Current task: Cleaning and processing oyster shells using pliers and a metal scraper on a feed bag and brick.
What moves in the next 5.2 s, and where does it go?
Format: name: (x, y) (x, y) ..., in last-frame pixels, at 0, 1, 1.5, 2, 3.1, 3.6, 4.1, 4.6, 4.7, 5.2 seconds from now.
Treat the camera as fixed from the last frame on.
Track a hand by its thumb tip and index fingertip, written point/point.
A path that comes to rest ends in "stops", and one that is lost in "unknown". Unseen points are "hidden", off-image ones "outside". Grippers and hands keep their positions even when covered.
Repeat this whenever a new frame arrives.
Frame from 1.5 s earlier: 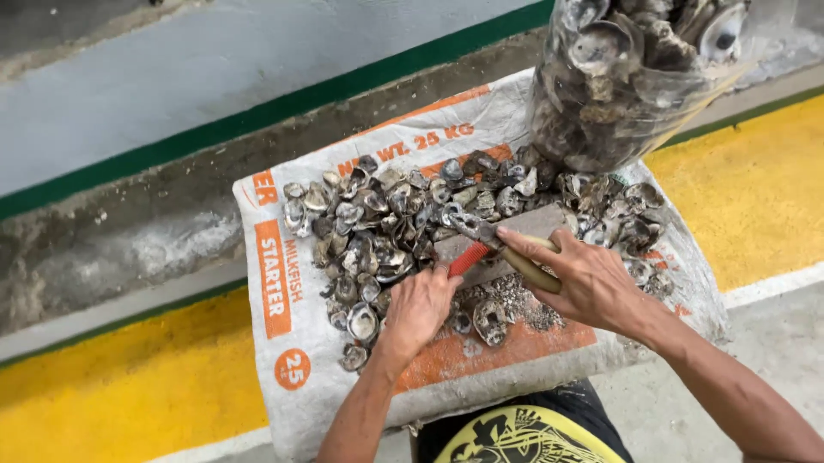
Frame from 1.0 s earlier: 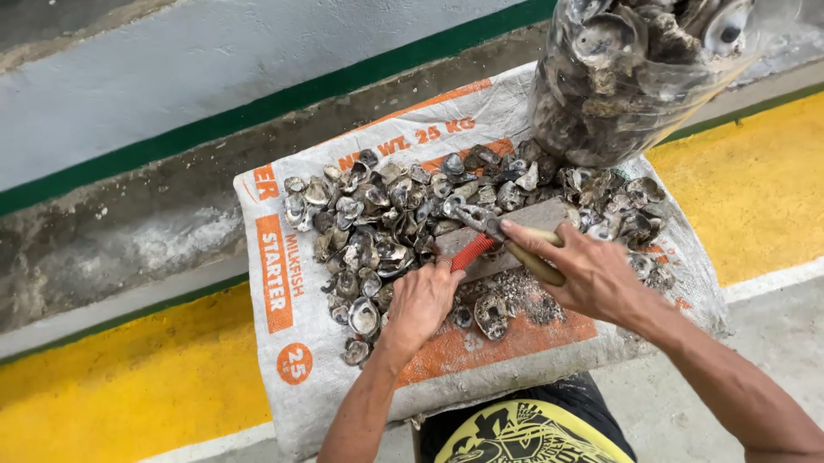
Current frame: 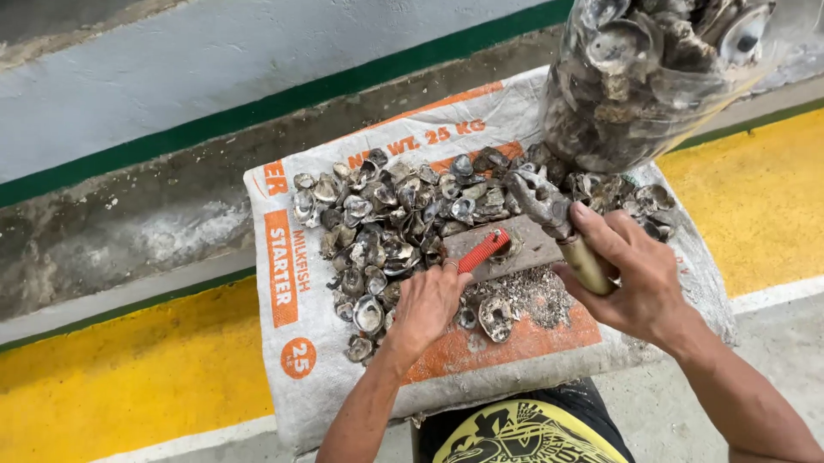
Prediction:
pliers with olive-yellow handles: (566, 234) (511, 242) (510, 241) (511, 237) (552, 227) (516, 243) (519, 244) (516, 241) (519, 239) (508, 242)
red ribbed-handle scraper tool: (469, 261) (466, 264) (465, 264) (464, 263) (464, 265) (452, 285) (457, 294) stops
left hand: (466, 274)/(450, 270) (466, 277)/(449, 277) (462, 275)/(447, 274) (462, 276)/(447, 273) (465, 280)/(447, 263) (468, 288)/(461, 288) (450, 289)/(469, 274) stops
right hand: (554, 274)/(568, 214) (530, 284)/(509, 229) (527, 271)/(516, 222) (528, 265)/(522, 213) (557, 269)/(572, 213) (539, 284)/(522, 231) (558, 290)/(531, 226) (553, 280)/(526, 237) (559, 280)/(528, 235) (536, 283)/(506, 240)

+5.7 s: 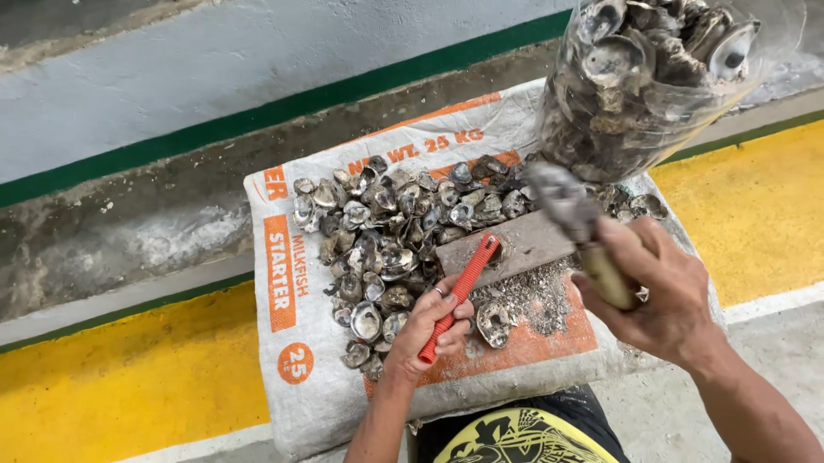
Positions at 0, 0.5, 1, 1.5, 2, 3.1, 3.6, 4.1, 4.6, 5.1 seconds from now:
pliers with olive-yellow handles: (585, 234) (574, 241) (508, 248) (513, 245) (516, 253) (561, 272) (563, 260) (553, 238) (542, 255) (543, 253)
red ribbed-handle scraper tool: (458, 297) (459, 298) (455, 300) (458, 298) (462, 302) (474, 294) (471, 284) (440, 273) (462, 234) (453, 250)
left hand: (451, 295)/(464, 279) (454, 297)/(465, 280) (452, 294)/(463, 277) (455, 295)/(465, 278) (460, 295)/(473, 278) (469, 309)/(468, 281) (467, 296)/(474, 285) (438, 276)/(446, 264) (475, 241)/(466, 242) (469, 265)/(469, 259)
right hand: (568, 284)/(578, 233) (567, 281)/(569, 241) (542, 288)/(516, 245) (549, 285)/(521, 236) (544, 292)/(520, 242) (594, 308)/(565, 266) (574, 313)/(576, 249) (552, 299)/(570, 231) (548, 298)/(560, 245) (543, 295)/(561, 244)

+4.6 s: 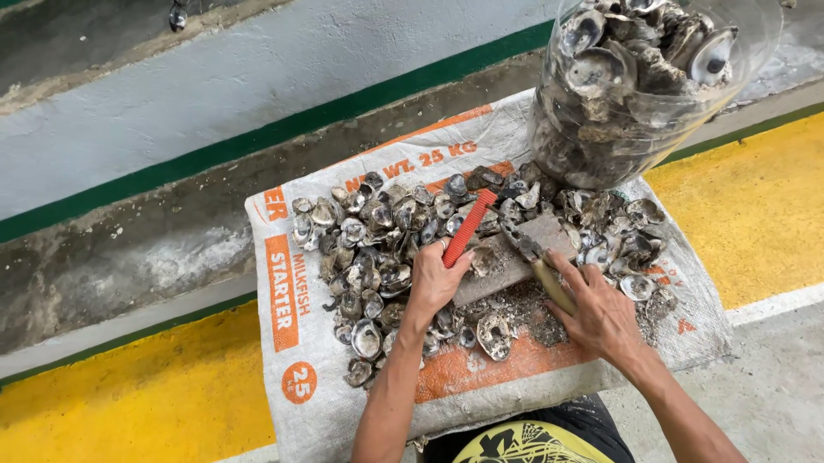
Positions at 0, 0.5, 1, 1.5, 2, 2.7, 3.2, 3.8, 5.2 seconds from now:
red ribbed-handle scraper tool: (457, 247) (447, 265) (455, 258) (464, 260) (458, 245) (463, 248) (444, 246) (435, 252) (463, 252)
gray-brown oyster shell: (483, 261) (477, 277) (491, 278) (491, 269) (488, 267) (485, 263) (480, 259) (483, 267) (492, 271)
left hand: (470, 254)/(462, 255) (463, 280)/(462, 273) (475, 275)/(470, 260) (476, 268)/(465, 267) (470, 260)/(471, 255) (468, 258)/(462, 253) (459, 257)/(458, 255) (454, 263)/(454, 262) (462, 255)/(463, 255)

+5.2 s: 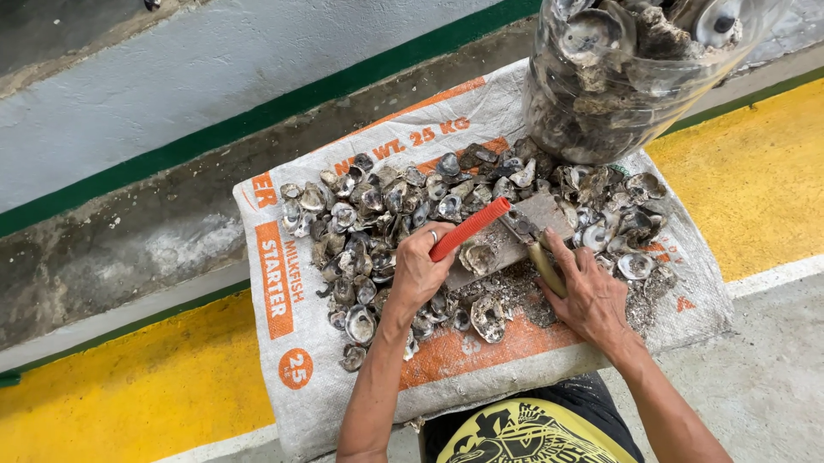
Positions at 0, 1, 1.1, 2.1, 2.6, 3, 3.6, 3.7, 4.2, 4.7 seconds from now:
red ribbed-handle scraper tool: (456, 238) (448, 226) (448, 225) (470, 236) (462, 228) (460, 232) (449, 229) (447, 225) (448, 211) (458, 220)
gray-brown oyster shell: (479, 257) (469, 250) (470, 248) (480, 249) (480, 239) (478, 243) (461, 253) (463, 250) (469, 240) (478, 233)
left hand: (455, 242)/(456, 241) (461, 246)/(452, 221) (463, 244)/(453, 218) (466, 245)/(466, 229) (469, 238)/(457, 238) (468, 243)/(457, 242) (452, 241)/(447, 237) (453, 239)/(446, 239) (455, 222)/(448, 220) (462, 237)/(452, 229)
right hand: (538, 285)/(552, 232) (537, 284)/(552, 232) (536, 283)/(551, 232) (544, 281)/(543, 228) (542, 276)/(542, 228) (545, 291)/(548, 236) (541, 303)/(541, 246) stops

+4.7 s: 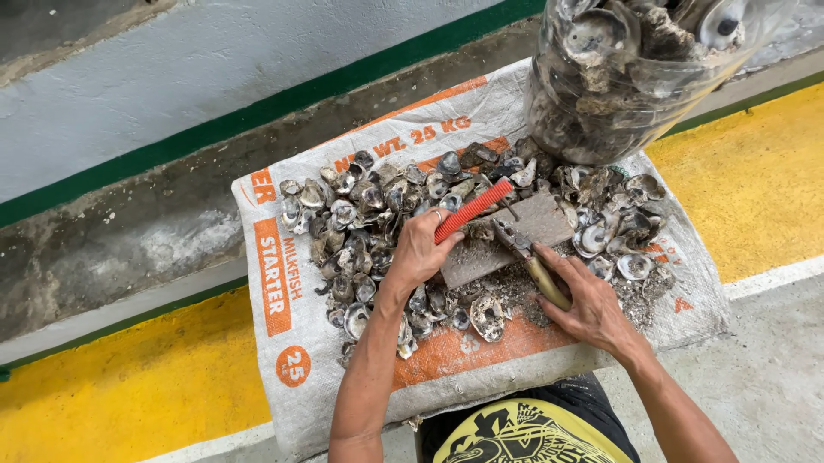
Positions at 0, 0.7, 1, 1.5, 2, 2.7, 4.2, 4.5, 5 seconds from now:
pliers with olive-yellow handles: (530, 261) (531, 261) (532, 262) (529, 262) (529, 260) (528, 262) (486, 256) (481, 250) (520, 256)
red ribbed-handle scraper tool: (458, 220) (435, 217) (450, 211) (436, 264) (431, 265) (444, 277) (441, 272) (444, 269) (451, 271)
gray-brown oyster shell: (478, 233) (471, 244) (475, 244) (471, 250) (471, 250) (471, 250) hidden hidden hidden
left hand: (462, 237)/(452, 229) (451, 229)/(448, 227) (456, 227)/(443, 223) (440, 277)/(433, 258) (436, 279)/(428, 259) (438, 282)/(442, 293) (443, 274)/(431, 283) (443, 275)/(435, 283) (454, 273)/(447, 272)
right hand: (537, 303)/(539, 247) (539, 303)/(539, 248) (538, 303)/(539, 249) (539, 304)/(540, 250) (538, 305)/(539, 250) (538, 303)/(541, 250) (516, 292)/(482, 256) (498, 279)/(471, 248) (538, 306)/(527, 238)

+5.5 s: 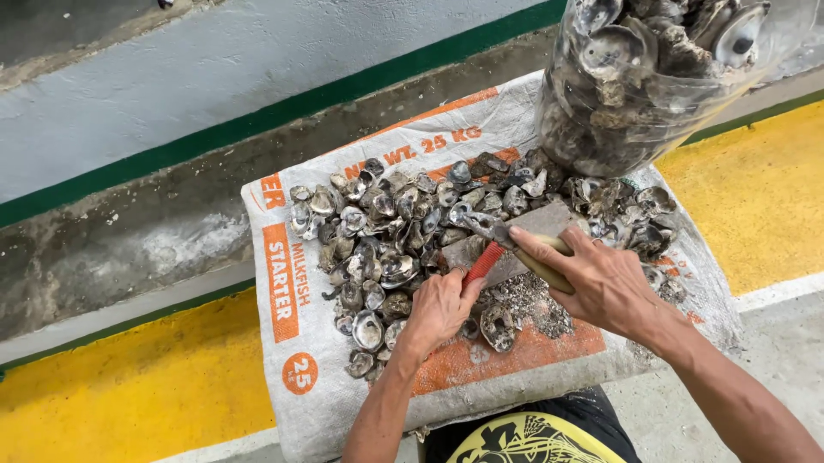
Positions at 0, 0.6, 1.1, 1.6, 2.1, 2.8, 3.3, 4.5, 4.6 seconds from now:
pliers with olive-yellow handles: (518, 244) (530, 229) (523, 236) (514, 237) (510, 239) (509, 234) (512, 246) (556, 252) (512, 248)
red ribbed-handle scraper tool: (470, 279) (466, 288) (464, 288) (463, 291) (462, 294) (462, 291) (461, 298) stops
left hand: (480, 281)/(464, 297) (465, 286)/(475, 276) (466, 284)/(476, 272) (469, 284)/(480, 273) (466, 282)/(474, 273) (465, 283)/(474, 272) (464, 285)/(474, 276) (463, 295)/(471, 284) (463, 294)/(472, 285)
right hand: (544, 282)/(518, 237) (554, 276)/(536, 227) (552, 278)/(529, 236) (537, 274)/(514, 236) (531, 264)/(515, 231) (539, 272)/(513, 230) (532, 270)/(517, 236) (546, 284)/(544, 246) (530, 278)/(516, 237)

